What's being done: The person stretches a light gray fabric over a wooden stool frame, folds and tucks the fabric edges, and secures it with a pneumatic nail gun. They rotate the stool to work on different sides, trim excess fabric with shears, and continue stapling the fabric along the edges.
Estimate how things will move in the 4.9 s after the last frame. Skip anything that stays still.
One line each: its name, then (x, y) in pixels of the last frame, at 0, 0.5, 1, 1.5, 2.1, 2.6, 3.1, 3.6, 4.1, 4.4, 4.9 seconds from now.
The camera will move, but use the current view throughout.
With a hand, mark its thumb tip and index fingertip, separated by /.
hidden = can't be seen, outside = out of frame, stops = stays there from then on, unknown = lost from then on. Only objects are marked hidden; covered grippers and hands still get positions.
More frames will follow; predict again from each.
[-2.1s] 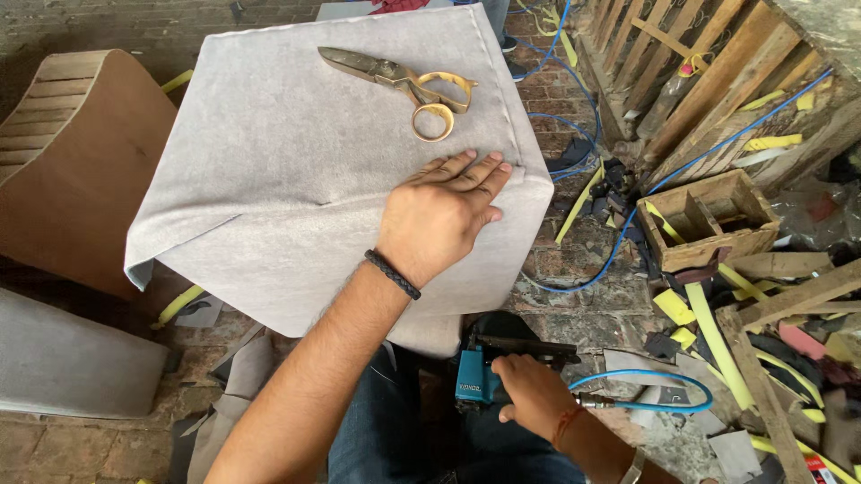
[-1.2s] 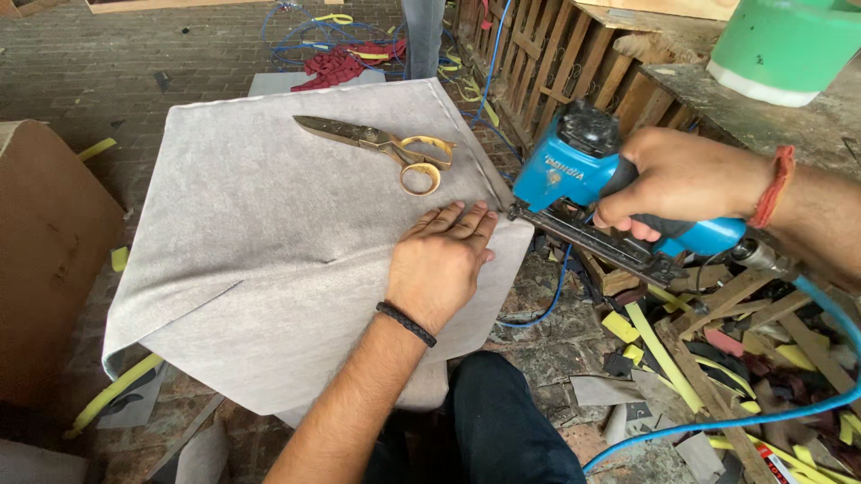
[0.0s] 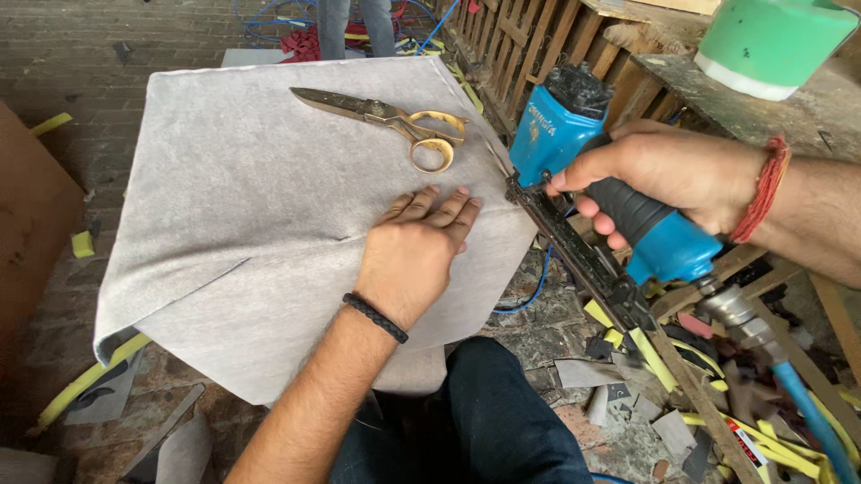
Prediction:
blue pneumatic staple gun: (599, 188) (569, 171) (540, 182) (496, 190) (484, 190) (454, 194) (437, 202) (466, 352) (470, 391) (466, 387) (454, 361)
left hand: (461, 242)/(473, 200) (464, 237)/(472, 196) (422, 265)/(416, 212) (415, 264)/(392, 215) (391, 268)/(360, 215) (364, 276)/(321, 216) (361, 280)/(320, 219) (355, 279)/(317, 221) (349, 278)/(313, 221) (346, 272)/(307, 217) (135, 227)/(112, 182)
right hand: (553, 186)/(560, 198) (533, 162)/(550, 189) (503, 178)/(518, 201) (458, 179)/(473, 211) (442, 179)/(451, 213) (410, 186)/(420, 219) (389, 198)/(401, 226) (472, 392)/(471, 359) (485, 418)/(459, 379) (465, 389)/(456, 364) (416, 220)/(420, 193)

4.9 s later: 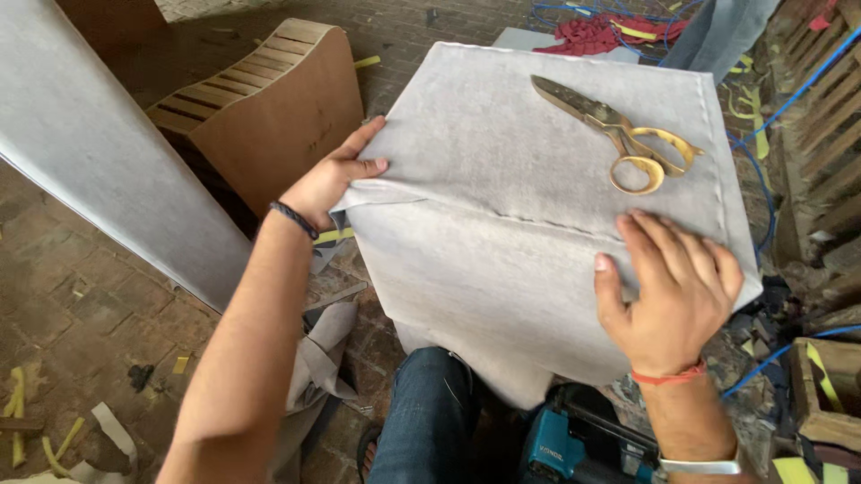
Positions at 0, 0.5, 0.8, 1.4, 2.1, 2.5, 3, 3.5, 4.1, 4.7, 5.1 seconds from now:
gray fabric-covered stool with metal rails: (538, 208) (538, 208) (538, 208) (545, 199) (516, 177) (515, 162) (517, 145) (485, 128) stops
left hand: (387, 159)/(389, 122) (374, 172)/(396, 171) (389, 149)/(394, 121) (474, 53)/(460, 41) (373, 73)/(365, 60) (352, 93)/(346, 85) (438, 275)/(417, 242) (410, 239)/(417, 229) (470, 221)/(451, 208) (447, 251)/(442, 235) (461, 264)/(447, 201)
right hand: (608, 244)/(628, 219) (632, 237)/(637, 226) (639, 236)/(632, 228) (645, 247)/(641, 238) (668, 203)/(655, 186) (693, 131)/(669, 128) (549, 202)/(543, 183) (480, 221)/(482, 207) (473, 210)/(481, 194) (477, 232)/(476, 225) (479, 242)/(478, 234)

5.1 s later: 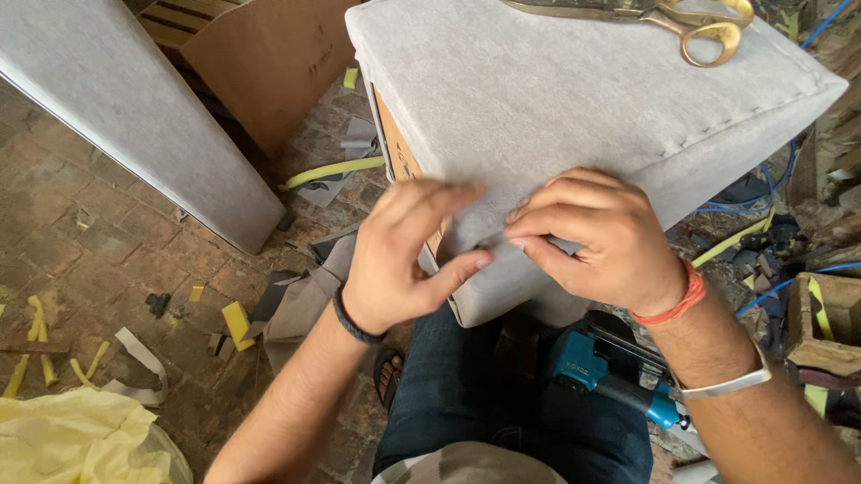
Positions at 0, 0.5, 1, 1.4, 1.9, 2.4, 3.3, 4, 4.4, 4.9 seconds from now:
blue pneumatic staple gun: (605, 376) (605, 376) (604, 365) outside outside (802, 159) (724, 196) (688, 234) (520, 346) (477, 320)
left hand: (494, 266)/(479, 192) (524, 254)/(530, 187) (538, 260)/(580, 166) (548, 268)/(614, 208) (560, 264)/(626, 207) (567, 264)/(590, 231) (533, 254)/(537, 235) (509, 249)/(506, 244) (527, 255)/(516, 253) (527, 268)/(521, 256)
right hand: (514, 239)/(515, 231) (575, 350)/(596, 346) (606, 402)/(623, 351) (823, 278)/outside (788, 177)/(783, 183) (735, 195)/(772, 216) (651, 215)/(731, 258) (656, 269)/(687, 274) (533, 410)/(552, 327) (487, 358)/(528, 275)

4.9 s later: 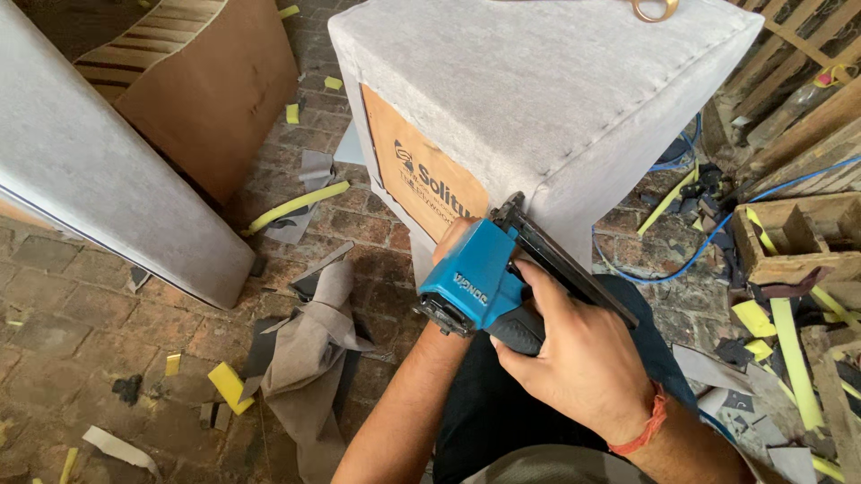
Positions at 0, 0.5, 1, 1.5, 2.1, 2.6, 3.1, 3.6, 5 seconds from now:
blue pneumatic staple gun: (500, 285) (502, 300) (492, 317) (502, 297) outside outside outside stops
brass-handled shears: (651, 7) (651, 7) (651, 7) (651, 7) (651, 7) (651, 7) (651, 7) outside outside
left hand: (511, 249)/(502, 239) (494, 265)/(488, 247) (450, 262)/(456, 253) (449, 266)/(449, 259) (574, 338)/(592, 353) (614, 365)/(639, 380) (601, 270)/(639, 272) (536, 215)/(562, 124) (602, 149)/(610, 67)
right hand: (499, 341)/(518, 251) (507, 348)/(527, 274) (497, 350)/(514, 264) (496, 333)/(513, 258) (725, 345)/(789, 274) outside outside (574, 43)/(560, 2) outside

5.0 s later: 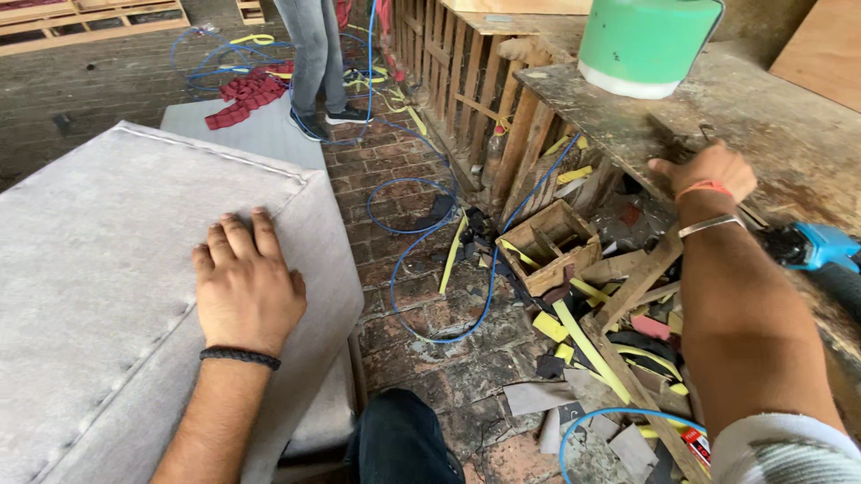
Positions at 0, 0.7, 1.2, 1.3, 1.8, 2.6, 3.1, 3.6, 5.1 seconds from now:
brass-handled shears: (686, 145) (643, 123) hidden hidden hidden hidden hidden hidden hidden
gray fabric-covered stool with metal rails: (161, 302) (161, 302) (146, 300) (126, 301) (6, 358) outside outside outside outside
gray fabric-covered box: (327, 403) (327, 403) (327, 403) (327, 403) (327, 403) (327, 403) (327, 403) (327, 403) (466, 301)
left hand: (291, 269)/(251, 207) (305, 261)/(258, 207) (190, 368)/(168, 303) (116, 379)/(104, 321) outside outside outside outside outside
right hand: (645, 166)/(712, 166) (479, 168)/(487, 163) (309, 164)/(303, 154) (320, 154)/(317, 154) (177, 171)/(181, 142) (92, 265)/(130, 213) outside (113, 323)/(94, 320) (505, 323)/(493, 320)

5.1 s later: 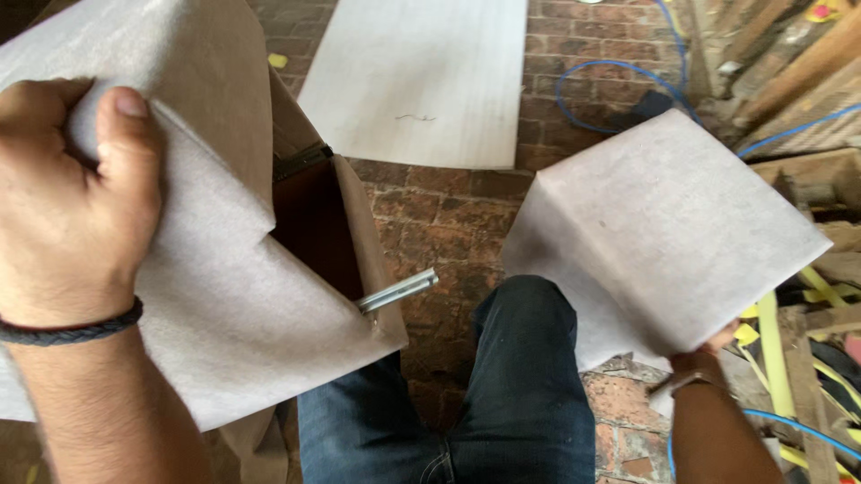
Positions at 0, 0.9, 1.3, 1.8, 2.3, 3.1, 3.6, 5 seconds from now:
gray fabric-covered stool with metal rails: (202, 229) (237, 189) (254, 88) (319, 186) (330, 183) (355, 198) (409, 203) (386, 202)
gray fabric-covered box: (659, 235) (619, 244) stops
left hand: (120, 142)/(94, 123) (297, 234)/(206, 174) (328, 236)/(258, 209) (302, 247)/(258, 231) (336, 228)/(282, 209) (393, 265)/(346, 226) (354, 201)/(300, 193) (323, 186)/(265, 187)
right hand: (714, 282)/(695, 272) (357, 4)/(295, 17) outside/(285, 12) (361, 131)/(357, 152) (428, 197)/(444, 196) (463, 226)/(460, 225) (458, 243)/(476, 216) (417, 238)/(423, 206)

